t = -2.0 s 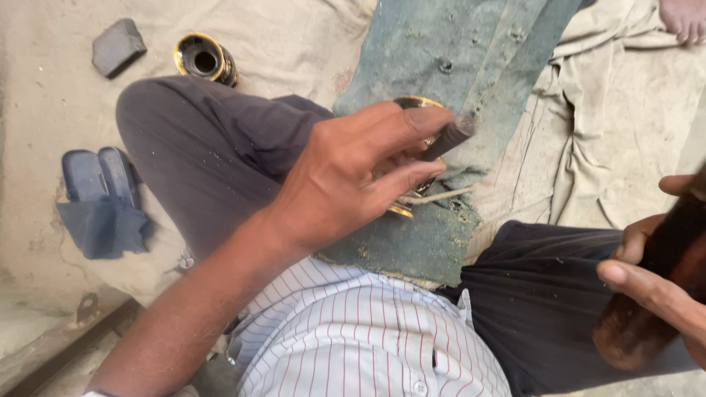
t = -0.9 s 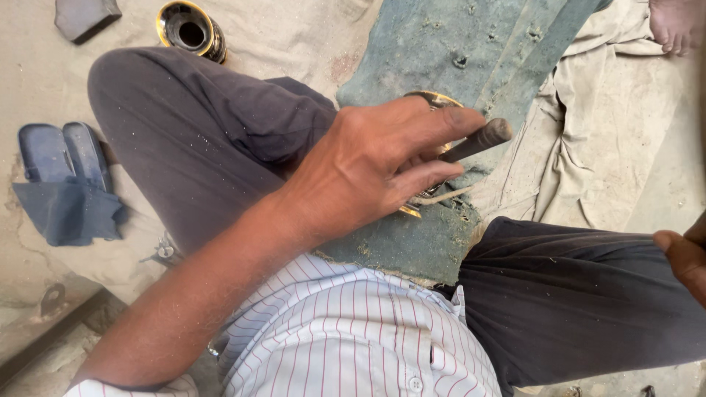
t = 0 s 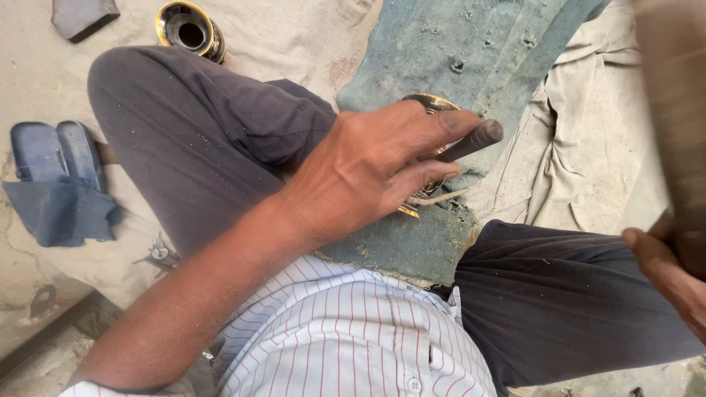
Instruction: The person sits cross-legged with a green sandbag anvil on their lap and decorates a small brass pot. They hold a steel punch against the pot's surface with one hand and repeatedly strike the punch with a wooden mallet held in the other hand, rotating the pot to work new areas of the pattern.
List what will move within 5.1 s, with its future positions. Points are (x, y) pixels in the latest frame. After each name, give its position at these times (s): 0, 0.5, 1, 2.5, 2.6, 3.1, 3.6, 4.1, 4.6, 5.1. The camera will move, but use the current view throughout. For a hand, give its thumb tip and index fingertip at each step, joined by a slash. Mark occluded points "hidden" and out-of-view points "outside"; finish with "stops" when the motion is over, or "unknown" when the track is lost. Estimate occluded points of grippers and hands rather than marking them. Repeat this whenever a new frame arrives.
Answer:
steel punch: (466, 146) (462, 153) (463, 156) (459, 123) (451, 119) (453, 126) (453, 131) stops
wooden mallet stick: (678, 132) (614, 193) (699, 221) (692, 161) (650, 152) outside hidden hidden hidden outside
left hand: (455, 178)/(475, 123) (452, 181)/(472, 124) (446, 187)/(474, 128) (446, 161)/(459, 103) (447, 160)/(459, 101) (442, 164)/(457, 106) stops
right hand: (624, 252)/(637, 259) (627, 259)/(641, 268) (627, 272)/(643, 284) (612, 261)/(635, 259) (614, 264)/(640, 263) (638, 239)/(665, 241) (644, 248)/(669, 253) (648, 247)/(670, 255) (657, 240)/(678, 251) (660, 242)/(679, 255)

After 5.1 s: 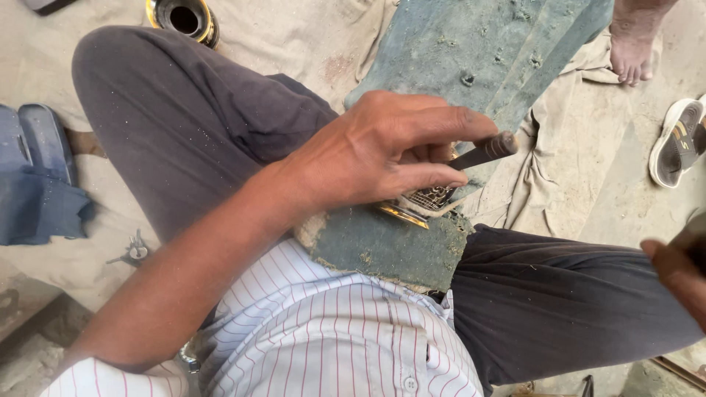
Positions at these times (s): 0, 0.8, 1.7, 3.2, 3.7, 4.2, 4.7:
steel punch: (480, 154) (259, 82) (539, 132) (527, 141) (539, 142) (544, 141) (537, 145)
wooden mallet stick: (695, 237) (573, 185) (567, 140) (541, 152) (619, 142) (624, 142) (587, 137)
left hand: (462, 183)/(493, 132) (260, 112)/(252, 79) (522, 162)/(550, 102) (512, 170)/(534, 116) (522, 173)/(545, 120) (525, 173)/(553, 115) (512, 176)/(546, 124)
right hand: (636, 254)/(651, 266) (541, 205)/(542, 165) (557, 213)/(577, 191) (551, 170)/(545, 188) (569, 190)/(579, 206) (582, 214)/(575, 212) (574, 202)/(586, 199)

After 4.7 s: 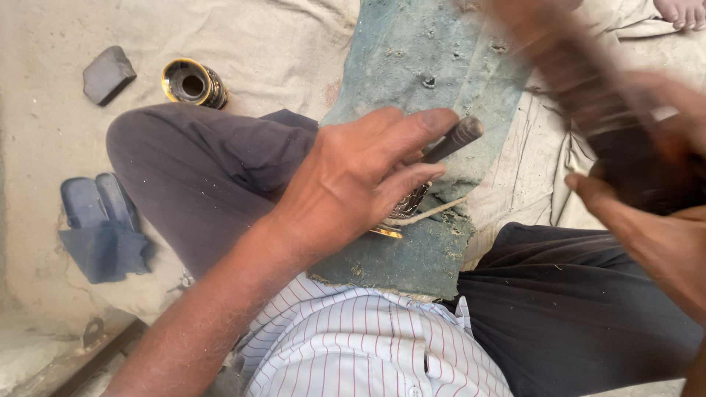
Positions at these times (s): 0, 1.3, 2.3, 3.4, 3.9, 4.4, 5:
steel punch: (452, 142) (419, 123) (419, 123) (421, 126) (420, 130) (419, 135) (417, 139)
wooden mallet stick: (596, 110) (685, 64) (638, 80) (630, 77) (657, 76) outside (601, 129)
left hand: (440, 177)/(451, 121) (422, 160)/(411, 106) (424, 161)/(417, 107) (423, 161)/(415, 109) (418, 170)/(411, 115) (414, 175)/(413, 119) (406, 178)/(409, 122)
right hand: (590, 186)/(613, 179) (664, 180)/(684, 200) (647, 158)/(676, 170) (644, 176)/(676, 187) (648, 180)/(677, 190) (654, 195)/(677, 215) (621, 210)/(629, 183)

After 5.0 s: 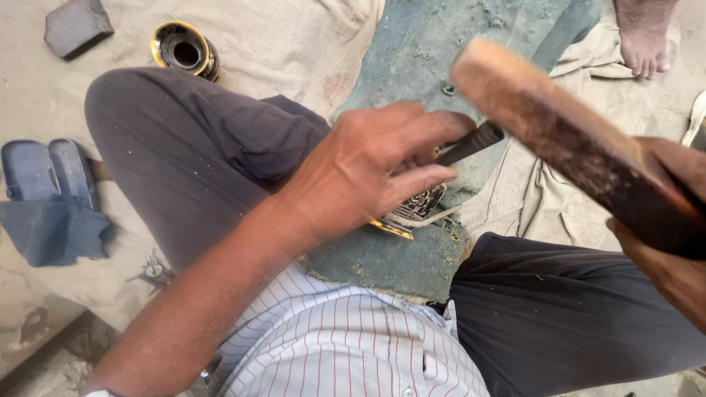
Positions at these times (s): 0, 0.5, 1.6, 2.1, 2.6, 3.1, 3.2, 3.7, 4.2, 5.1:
steel punch: (470, 144) (471, 139) (445, 138) (457, 155) (457, 151) (454, 151) (452, 148) (448, 140) (448, 132) (450, 137)
wooden mallet stick: (590, 154) (676, 244) (662, 261) (627, 166) (657, 114) (624, 162) (684, 101) (702, 279) (686, 82) (647, 111)
left hand: (451, 182)/(465, 126) (455, 178)/(467, 122) (443, 179)/(449, 119) (447, 190)/(456, 138) (444, 187)/(455, 136) (444, 189)/(452, 136) (444, 190)/(455, 134) (441, 180)/(451, 118) (442, 171)/(443, 111) (442, 176)/(449, 116)
right hand: (602, 229)/(607, 205) (618, 209)/(642, 189) (619, 235)/(634, 244) (653, 208)/(670, 240) (653, 211)/(672, 243) (644, 210)/(666, 236) (643, 210)/(666, 236) (642, 211)/(666, 231) (635, 200)/(660, 213) (647, 210)/(663, 225)

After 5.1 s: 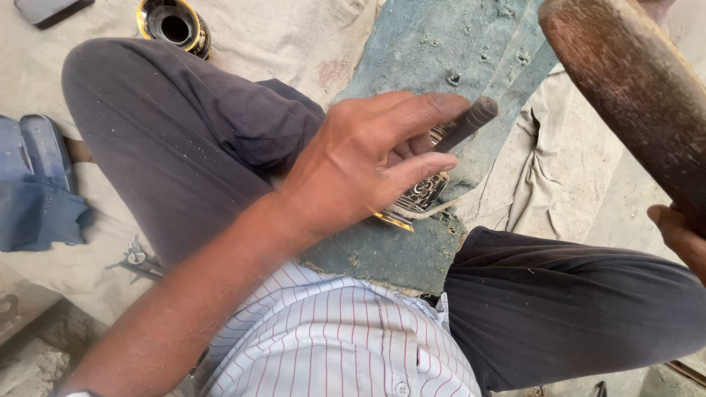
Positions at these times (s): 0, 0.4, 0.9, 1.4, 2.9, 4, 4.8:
wooden mallet stick: (645, 110) (635, 105) (694, 198) (622, 141) (696, 238) (634, 136) (698, 143)
left hand: (453, 166)/(465, 103) (455, 167)/(466, 112) (451, 169)/(465, 109) (450, 169)/(460, 113) (444, 172)/(468, 119) stops
right hand: (639, 209)/(653, 224) (640, 202)/(661, 226) (636, 202)/(662, 222) (631, 198)/(660, 209) (638, 231)/(663, 249) (641, 216)/(663, 237) (630, 212)/(665, 232)

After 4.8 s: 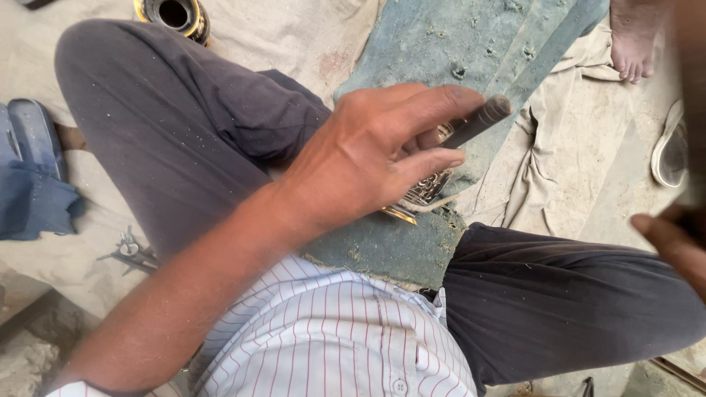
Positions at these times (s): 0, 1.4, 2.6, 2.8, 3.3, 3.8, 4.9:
steel punch: (475, 122) (476, 125) (436, 98) (455, 106) (553, 113) (555, 152) (554, 161)
wooden mallet stick: (695, 143) (671, 261) (537, 213) (544, 208) (532, 220) (529, 243) (537, 219)
engraved black and brass pot: (427, 185) (427, 185) (426, 167) (431, 167) (457, 187) stops
left hand: (463, 167)/(478, 106) (461, 165)/(475, 105) (457, 118)/(457, 96) (466, 124)/(465, 113) (535, 138)/(570, 105) (538, 185)/(561, 146) (531, 184)/(564, 144)
right hand: (626, 211)/(660, 230) (620, 210)/(638, 221) (483, 249)/(500, 191) (485, 248)/(505, 186) (503, 237)/(505, 192) (508, 262)/(507, 219) (493, 297)/(511, 297)

